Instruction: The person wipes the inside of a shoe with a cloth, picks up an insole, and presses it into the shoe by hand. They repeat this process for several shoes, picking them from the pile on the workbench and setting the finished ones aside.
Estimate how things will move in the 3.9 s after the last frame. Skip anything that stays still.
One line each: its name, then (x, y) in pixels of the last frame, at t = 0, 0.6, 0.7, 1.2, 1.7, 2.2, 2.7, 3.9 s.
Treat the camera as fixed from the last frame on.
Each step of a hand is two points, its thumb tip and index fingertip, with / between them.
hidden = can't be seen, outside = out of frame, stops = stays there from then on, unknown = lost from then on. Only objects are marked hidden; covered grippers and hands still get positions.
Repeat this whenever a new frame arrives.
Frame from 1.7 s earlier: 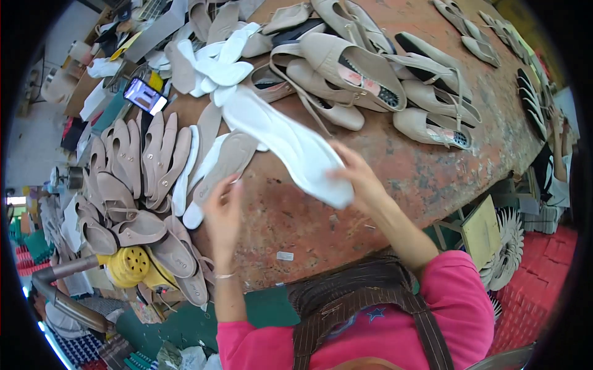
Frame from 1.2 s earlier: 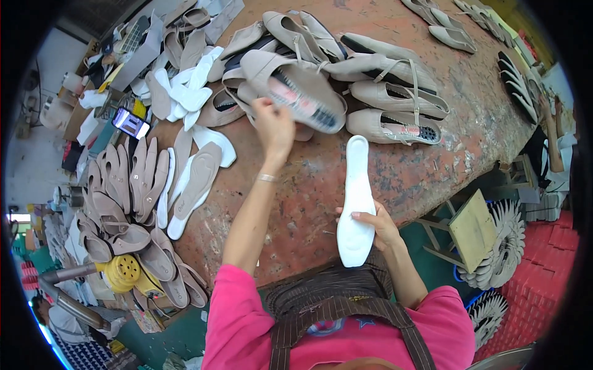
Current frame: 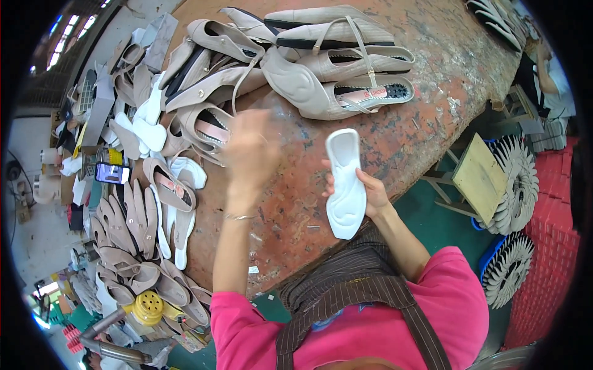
beige insole with white underside: (345, 185) (418, 178) (376, 187) (332, 217) (327, 204) (325, 218) (275, 242) (275, 246)
beige strap shoe: (260, 148) (311, 219) (294, 229) (282, 233) (266, 243) (273, 245) (265, 242) (267, 250)
left hand: (273, 132)/(270, 116) (292, 232)/(297, 220) (272, 243)/(274, 227) (267, 250)/(263, 237) (239, 260)/(231, 253) (244, 267)/(238, 263) (250, 271)/(231, 264) (241, 267)/(239, 265)
right hand: (358, 168)/(326, 165) (430, 171)/(404, 141) (387, 177)/(357, 165) (332, 209)/(312, 190) (327, 171)/(303, 180) (328, 197)/(313, 198) (279, 254)/(266, 249) (274, 272)/(258, 272)

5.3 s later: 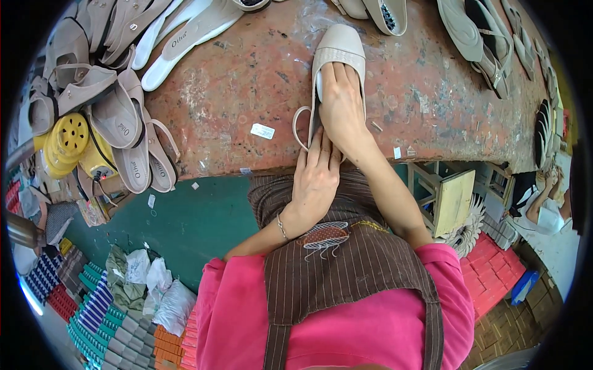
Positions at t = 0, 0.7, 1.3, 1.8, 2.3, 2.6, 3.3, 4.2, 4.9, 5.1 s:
beige strap shoe: (338, 85) (352, 81) (332, 92) (193, 41) (72, 56) hidden hidden hidden hidden hidden
beige insole with white underside: (461, 28) (461, 28) (461, 28) (464, 30) (521, 93) (443, 74) (467, 130) (329, 124) (325, 130) (322, 127)
beige strap shoe: hidden hidden (488, 43) (488, 43) (488, 43) (417, 31) (372, 90) (301, 134) (309, 131) (307, 130)
left hand: (333, 168)/(333, 144) (341, 171)/(343, 150) (333, 164)/(333, 143) (172, 117)/(150, 95) (65, 76)/(55, 72) (318, 83)/(311, 44) (351, 99)/(355, 69) (259, 149)/(242, 136) (249, 132)/(248, 134) (250, 131)/(250, 137)
right hand: (331, 100)/(332, 63) (324, 101)/(339, 60) (314, 93)/(317, 83) (437, 18)/(451, 12) (498, 97)/(509, 92) (429, 110)/(434, 94) (478, 132)/(459, 100) (307, 148)/(292, 139) (295, 164)/(277, 154) (318, 150)/(309, 136)

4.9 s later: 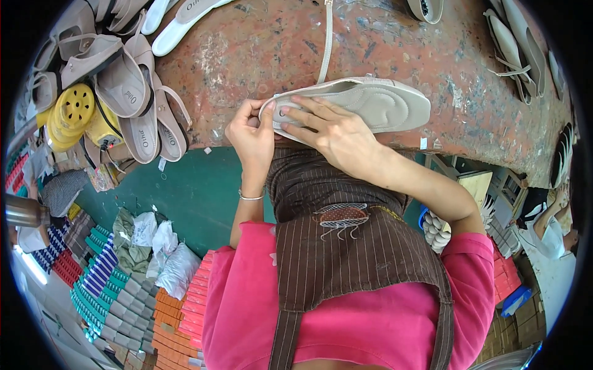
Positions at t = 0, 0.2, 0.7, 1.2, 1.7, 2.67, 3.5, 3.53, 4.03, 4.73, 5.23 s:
beige insole with white underside: (352, 108) (349, 104) (366, 128) (345, 64) hidden hidden hidden hidden hidden hidden hidden
beige strap shoe: (334, 106) (331, 106) (366, 74) (359, 68) (357, 63) hidden hidden hidden hidden hidden hidden
beige insole with white underside: (188, 17) (188, 17) (188, 17) (188, 17) (188, 17) (188, 17) (546, 98) (565, 129) (495, 167) (493, 157) (350, 110)
beige strap shoe: (526, 42) (526, 42) (526, 42) (526, 42) (526, 42) (526, 42) (526, 42) (526, 42) (515, 28) (393, 84) (326, 102)
left hand: (269, 102)/(268, 105) (270, 102)/(269, 107) (367, 173)/(370, 149) (363, 164)/(368, 137) (363, 158)/(366, 139) unknown
right hand: (316, 140)/(297, 128) (342, 128)/(334, 112) (370, 142)/(367, 121) (356, 82)/(355, 52) (350, 74)/(352, 52) (338, 64)/(319, 48) (506, 57)/(513, 57) (530, 87)/(538, 89) (507, 164)/(495, 141) (497, 154)/(488, 129) (317, 126)/(308, 115)

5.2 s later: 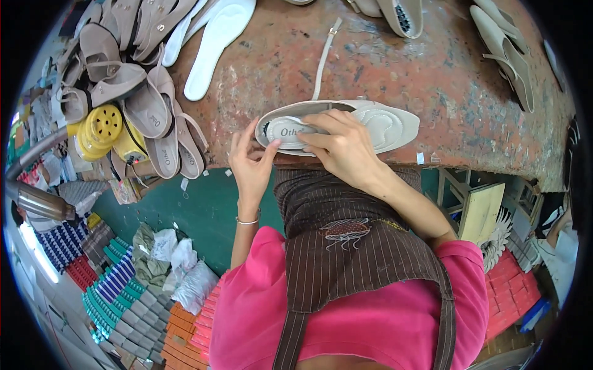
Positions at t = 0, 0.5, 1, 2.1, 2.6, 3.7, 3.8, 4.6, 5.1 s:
beige insole with white underside: (343, 130) (331, 131) (333, 129) (342, 99) hidden hidden hidden hidden hidden
beige strap shoe: (324, 125) (316, 130) (321, 128) (355, 90) (351, 89) hidden hidden hidden hidden
beige insole with white underside: (218, 44) (218, 44) (218, 44) (218, 44) (218, 44) (221, 29) (235, 50) (407, 112) (341, 111)
beige strap shoe: hidden hidden hidden hidden hidden (407, 84) (408, 86) (335, 111) (325, 109)
left hand: (275, 138)/(257, 119) (272, 127)/(267, 121) (265, 119)/(264, 121) (362, 175)/(366, 155) (358, 172)/(363, 154) (219, 71)/(204, 56) (232, 93)/(229, 78) (292, 138)/(291, 126) (284, 123)/(268, 107)
right hand: (315, 147)/(306, 137) (305, 145)/(297, 134) (326, 148)/(317, 133) (356, 98)/(363, 66) (344, 91)/(349, 81) (350, 138)/(337, 120) (332, 147)/(312, 118) (425, 142)/(425, 110) (315, 130)/(308, 117)

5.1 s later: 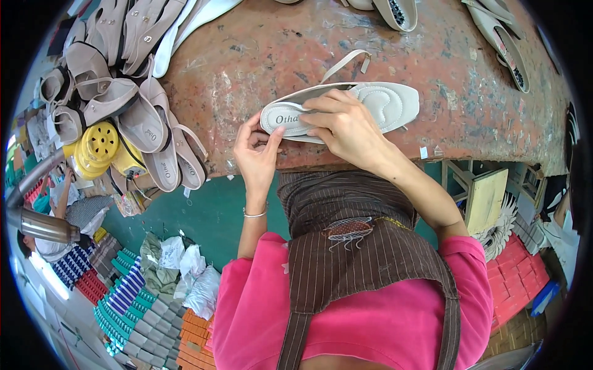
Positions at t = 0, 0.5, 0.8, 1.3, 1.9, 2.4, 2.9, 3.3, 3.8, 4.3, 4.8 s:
beige insole with white underside: (340, 111) (346, 112) (342, 111) (365, 120) (362, 117) (365, 89) (357, 78) (349, 70) hidden hidden hidden
beige strap shoe: (324, 111) (330, 112) (328, 114) (365, 98) (370, 92) (367, 88) (369, 88) (340, 68) hidden (55, 74) (55, 74)
beige insole with white underside: hidden hidden hidden hidden hidden hidden hidden hidden hidden (166, 31) (479, 63)
beige insole with white underside: hidden hidden hidden hidden hidden hidden hidden hidden hidden (155, 38) (445, 93)
left hand: (282, 128)/(265, 112) (270, 108)/(269, 115) (265, 107)/(264, 117) (368, 172)/(355, 171) (370, 176)/(372, 156) (367, 172)/(374, 148) (370, 172)/(375, 149) (372, 146)/(368, 125) unknown
right hand: (315, 133)/(307, 120) (313, 134)/(296, 123) (327, 139)/(317, 126) (376, 128)/(374, 99) (371, 136)/(369, 100) (354, 107)/(355, 81) (353, 88)/(352, 71) (368, 107)/(348, 89) (256, 45)/(228, 27) (189, 13)/(176, 13) (476, 63)/(475, 38)

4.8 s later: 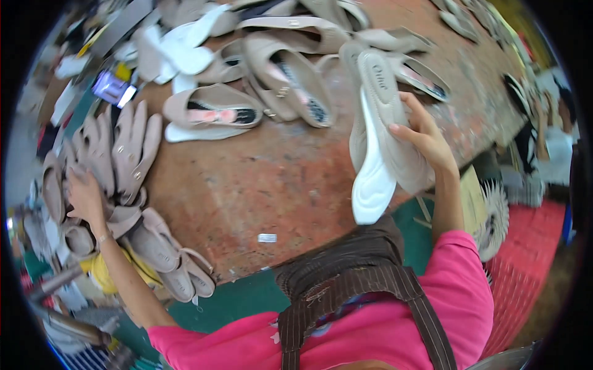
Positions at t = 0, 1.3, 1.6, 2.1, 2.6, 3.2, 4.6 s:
beige strap shoe: (417, 76) (410, 80) (382, 175) (298, 221) (282, 218) (283, 220) (297, 192)
beige insole with white underside: (394, 120) (402, 187) (421, 168) (351, 177) (298, 207) (300, 209) (292, 189)
beige insole with white underside: (372, 166) (411, 141) stops
beige insole with white underside: (357, 106) (391, 114) stops
left hand: (85, 169)/(70, 168) (418, 88)/(413, 89) (351, 180)/(350, 162) (250, 252)/(230, 246) (275, 244)/(241, 227) (247, 228)/(247, 228) (342, 240)/(332, 222)
right hand: (390, 124)/(386, 97) (405, 168)/(392, 160) (430, 156)/(403, 146) (367, 195)/(354, 167) (289, 230)/(275, 226) (286, 239)/(270, 235) (305, 198)/(299, 170)

